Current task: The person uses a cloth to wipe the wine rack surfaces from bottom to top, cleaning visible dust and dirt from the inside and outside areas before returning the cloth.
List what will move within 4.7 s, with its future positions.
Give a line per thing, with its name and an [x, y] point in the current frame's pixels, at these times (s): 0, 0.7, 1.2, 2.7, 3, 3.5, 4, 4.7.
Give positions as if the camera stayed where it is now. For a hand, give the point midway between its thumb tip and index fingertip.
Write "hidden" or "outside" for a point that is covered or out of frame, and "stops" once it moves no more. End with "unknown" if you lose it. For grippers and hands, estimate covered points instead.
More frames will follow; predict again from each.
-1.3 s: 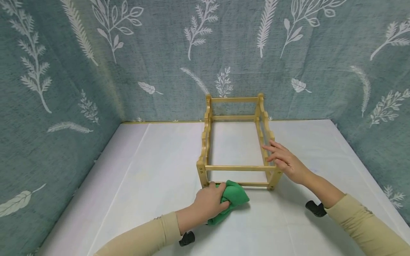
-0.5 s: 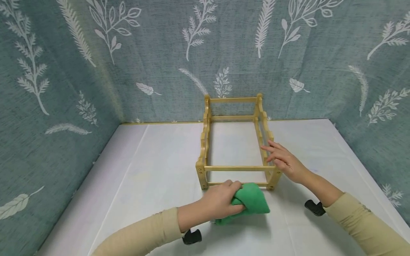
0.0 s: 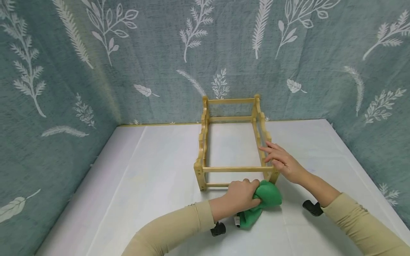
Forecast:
green cleaning cloth: [263, 200] [212, 202] [197, 200] [198, 203] [193, 192] [191, 173] [268, 191] [232, 187]
left hand: [251, 194] [204, 196] [189, 192] [190, 192] [187, 183] [185, 166] [256, 180] [224, 176]

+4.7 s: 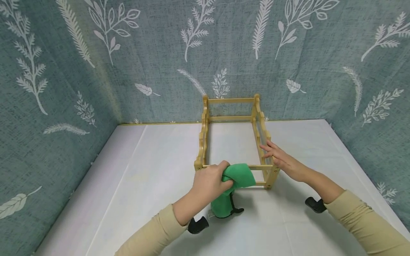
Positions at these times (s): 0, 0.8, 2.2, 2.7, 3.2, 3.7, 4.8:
green cleaning cloth: [232, 185] [213, 193] [211, 191] [266, 202] [267, 188] [269, 200] [265, 184]
left hand: [224, 174] [207, 180] [203, 185] [257, 196] [255, 182] [257, 188] [255, 175]
right hand: [261, 159] [255, 146] [254, 137] stops

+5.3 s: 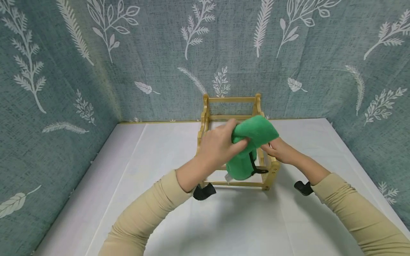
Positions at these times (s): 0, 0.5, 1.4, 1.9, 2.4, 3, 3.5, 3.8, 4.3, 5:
green cleaning cloth: [250, 145] [222, 99] [234, 134] [232, 143] [232, 143] [231, 149] [232, 143] [225, 142] [203, 141] [230, 145]
wooden wine rack: [233, 142] [233, 143] [219, 166] [213, 173] stops
left hand: [237, 134] [213, 88] [225, 127] [227, 135] [224, 139] [224, 142] [223, 136] [212, 135] [193, 134] [219, 140]
right hand: [253, 137] [254, 138] [243, 163] [236, 170] stops

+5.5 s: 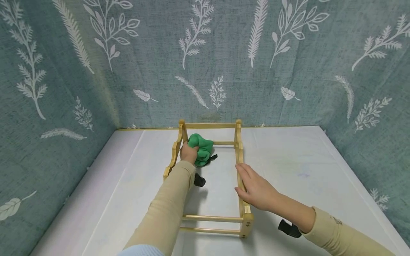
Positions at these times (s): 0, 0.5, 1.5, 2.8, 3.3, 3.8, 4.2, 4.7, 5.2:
green cleaning cloth: [201, 149] [225, 145] [201, 134] [199, 128] [176, 100] [156, 116] [153, 123] [151, 135] [149, 146]
wooden wine rack: [206, 179] [206, 179] [204, 178] [205, 179] [206, 178] [210, 176] [221, 171] [230, 166] [230, 165]
left hand: [190, 144] [216, 140] [188, 129] [181, 126] [160, 100] [140, 112] [137, 120] [136, 133] [135, 142]
right hand: [230, 175] [230, 175] [229, 174] [229, 174] [229, 174] [235, 169] [245, 158] [256, 147] [250, 155]

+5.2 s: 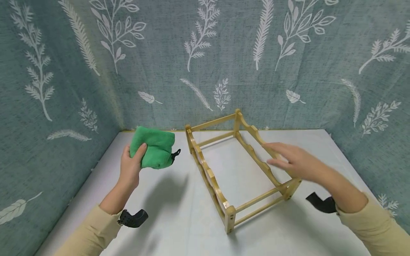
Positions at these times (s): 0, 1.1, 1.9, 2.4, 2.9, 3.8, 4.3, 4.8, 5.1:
green cleaning cloth: [154, 148] [160, 152] [154, 157] [165, 170] [181, 187] [248, 189] [277, 194] [259, 196] [253, 197]
wooden wine rack: [236, 169] [231, 159] [232, 155] [231, 153] [228, 152] [224, 151] stops
left hand: [140, 144] [145, 148] [139, 151] [152, 164] [170, 177] [242, 186] [267, 183] [246, 186] [242, 187]
right hand: [256, 158] [240, 196] [263, 155] [264, 165] [263, 157] [262, 152] [262, 153] stops

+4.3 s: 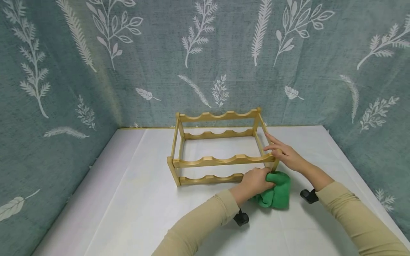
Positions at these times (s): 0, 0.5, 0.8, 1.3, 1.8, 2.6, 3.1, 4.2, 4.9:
green cleaning cloth: [275, 191] [257, 192] [251, 193] [266, 198] [267, 201] [267, 198] [245, 197] [191, 197] [266, 194]
left hand: [266, 180] [244, 183] [240, 184] [254, 186] [257, 193] [255, 192] [234, 187] [186, 198] [257, 193]

